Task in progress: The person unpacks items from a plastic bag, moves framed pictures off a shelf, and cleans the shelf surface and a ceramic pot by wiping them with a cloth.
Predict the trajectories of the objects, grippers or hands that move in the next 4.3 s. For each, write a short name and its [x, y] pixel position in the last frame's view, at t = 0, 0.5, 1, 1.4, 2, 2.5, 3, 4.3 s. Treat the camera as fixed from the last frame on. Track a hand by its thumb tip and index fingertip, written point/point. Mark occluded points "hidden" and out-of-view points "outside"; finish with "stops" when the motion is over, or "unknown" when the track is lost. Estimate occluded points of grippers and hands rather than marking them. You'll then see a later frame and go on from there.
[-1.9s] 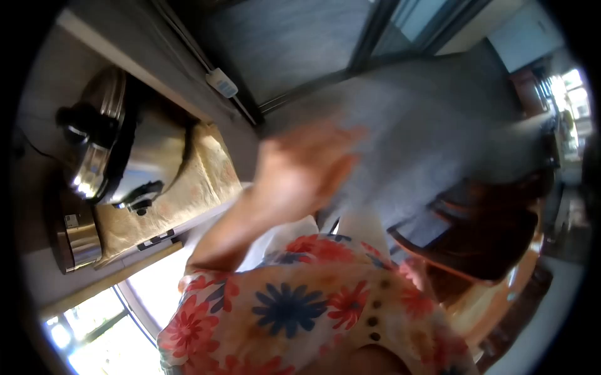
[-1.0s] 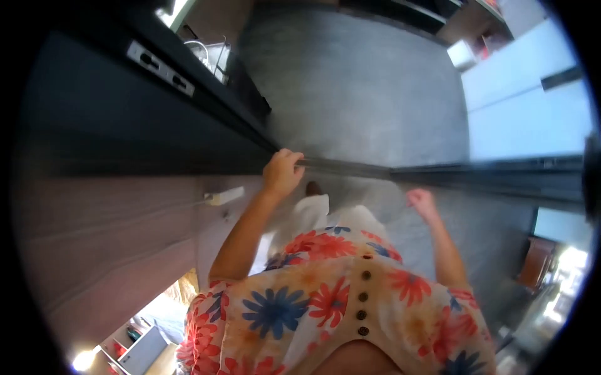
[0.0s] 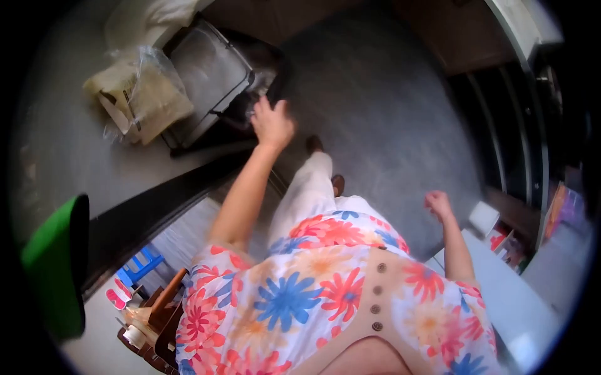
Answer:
translucent plastic bag with yellow logo: hidden [262, 54] [262, 54] [254, 49] [254, 33] [225, 55] [267, 217] [186, 307]
left hand: [286, 120]/[282, 100] [277, 60]/[268, 49] [270, 81]/[267, 81] [279, 49]/[273, 49] [265, 27]/[263, 33] [203, 116]/[191, 99] [242, 278]/[236, 262] [209, 335]/[211, 333]
right hand: [427, 194]/[425, 197] [420, 136]/[419, 139] [434, 78]/[434, 81] [438, 76]/[438, 80] [425, 67]/[426, 72] [320, 19]/[311, 16] [292, 61]/[279, 47] [158, 292]/[160, 289]

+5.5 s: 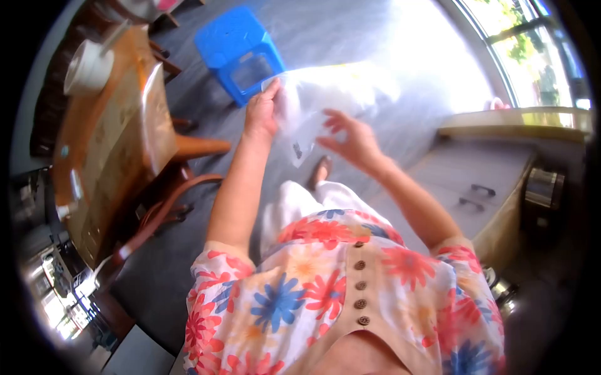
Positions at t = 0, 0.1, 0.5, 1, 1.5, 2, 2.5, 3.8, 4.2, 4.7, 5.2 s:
translucent plastic bag with yellow logo: [329, 98] [330, 69] [330, 17] outside outside outside outside outside outside outside outside
brush with dark handle and white head: hidden hidden hidden hidden hidden hidden outside outside outside outside [384, 3]
left hand: [278, 82]/[284, 83] [293, 66]/[298, 65] outside outside outside outside outside outside outside outside outside
right hand: [322, 138]/[327, 116] [308, 108]/[318, 83] [351, 1]/[350, 10] outside outside outside outside outside outside outside outside

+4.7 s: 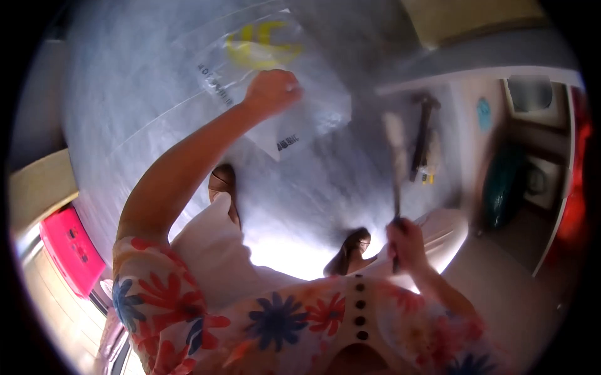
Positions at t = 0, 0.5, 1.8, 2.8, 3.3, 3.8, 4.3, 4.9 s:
translucent plastic bag with yellow logo: [272, 80] [287, 98] [285, 128] [292, 115] [283, 117] stops
brush with dark handle and white head: [396, 173] [275, 107] [230, 138] [237, 132] stops
thin wire loop: hidden hidden hidden hidden hidden [462, 101] [458, 105] [451, 110]
left hand: [300, 92]/[295, 86] [320, 150]/[322, 140] [221, 141]/[230, 144] [234, 131]/[237, 134] [231, 139]/[227, 147] [228, 129]/[225, 134] [238, 132]/[237, 134] [264, 140]/[262, 140]
right hand: [389, 226]/[390, 232] [285, 148]/[289, 141] [248, 173]/[254, 171] [369, 159]/[360, 152] [389, 130]/[396, 128] [481, 113]/[471, 119] [470, 154]/[466, 154] [474, 119]/[468, 121]

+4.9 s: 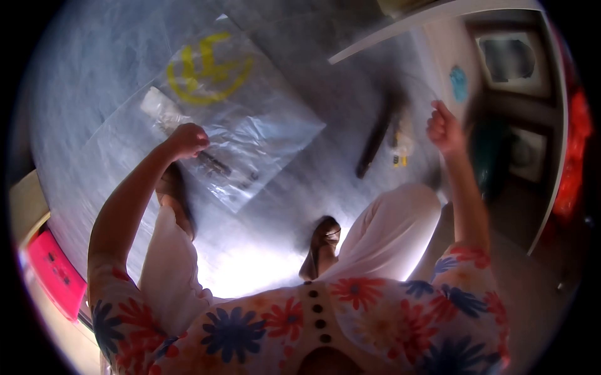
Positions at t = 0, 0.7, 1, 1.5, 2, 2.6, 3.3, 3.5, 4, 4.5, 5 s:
translucent plastic bag with yellow logo: [233, 112] [233, 112] [233, 112] [233, 119] [234, 113] [216, 112] [231, 106] [234, 109] [237, 101] [232, 105] [230, 111]
thin wire loop: [413, 94] [355, 161] [324, 195] [322, 198] [245, 147] [187, 119] [167, 111] [164, 113] [160, 112] stops
left hand: [207, 141]/[206, 141] [271, 186]/[258, 169] [271, 175]/[261, 164] [269, 164]/[266, 163] [247, 179]/[246, 178] [250, 187]/[250, 188] [181, 134]/[186, 132] [175, 139]/[181, 134] [157, 134]/[162, 123] [229, 203]/[236, 171] [235, 208]/[244, 194]
right hand: [439, 103]/[432, 105] [382, 161]/[378, 170] [377, 172]/[371, 181] [377, 178]/[371, 184] [280, 158]/[276, 161] [212, 138]/[211, 126] [236, 156]/[234, 154] [224, 143]/[217, 138] [273, 145]/[270, 147] [296, 100]/[306, 94] [302, 90]/[306, 92]

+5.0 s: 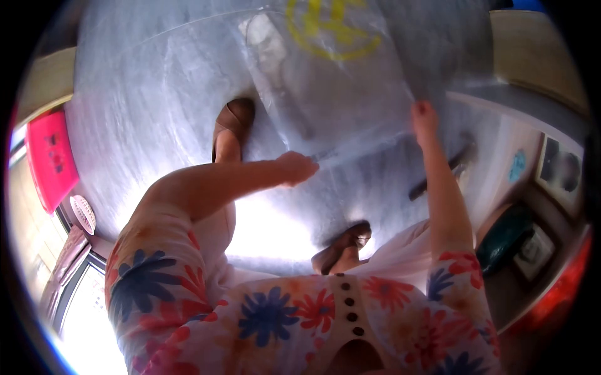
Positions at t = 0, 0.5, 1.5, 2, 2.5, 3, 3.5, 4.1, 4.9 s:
translucent plastic bag with yellow logo: [327, 80] [328, 80] [272, 95] [277, 86] [282, 89] [271, 82] [291, 95] [324, 92] [380, 123]
left hand: [299, 179]/[313, 169] [316, 55]/[313, 45] [210, 32]/[210, 36] outside/[245, 0] [268, 1]/outside [242, 70]/[241, 71] [281, 60]/[277, 65] [313, 53]/[320, 57] [358, 67]/[370, 72]
right hand: [411, 103]/[413, 106] [403, 100]/[402, 89] [255, 169]/[241, 147] [269, 168]/[255, 144] [274, 170]/[257, 149] [301, 114]/[316, 96] [303, 125]/[319, 120] [334, 118]/[331, 111] [396, 145]/[382, 141]

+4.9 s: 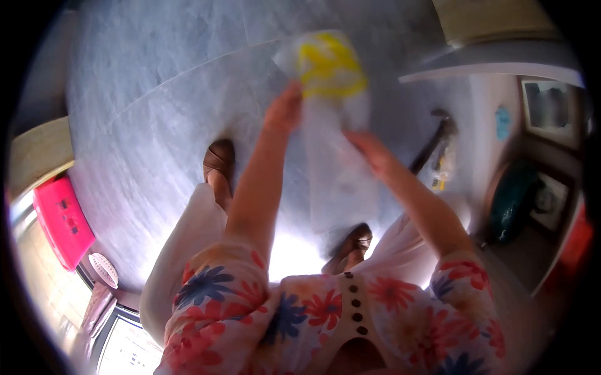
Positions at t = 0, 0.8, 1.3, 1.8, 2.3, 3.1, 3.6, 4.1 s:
translucent plastic bag with yellow logo: [333, 122] [323, 125] [340, 109] [352, 112] [330, 89] [353, 86] [362, 92] [379, 89]
left hand: [294, 80]/[310, 80] [313, 51]/[315, 48] [271, 55]/[274, 56] [317, 55]/[324, 52] [288, 46]/[294, 43] [315, 48]/[321, 44] [334, 60]/[339, 57] [358, 132]/[373, 107]
right hand: [345, 135]/[334, 137] [337, 164]/[329, 157] [351, 140]/[343, 131] [351, 140]/[345, 129] [366, 150]/[367, 142] [388, 115]/[371, 113] [380, 109]/[372, 112] [391, 103]/[383, 106]

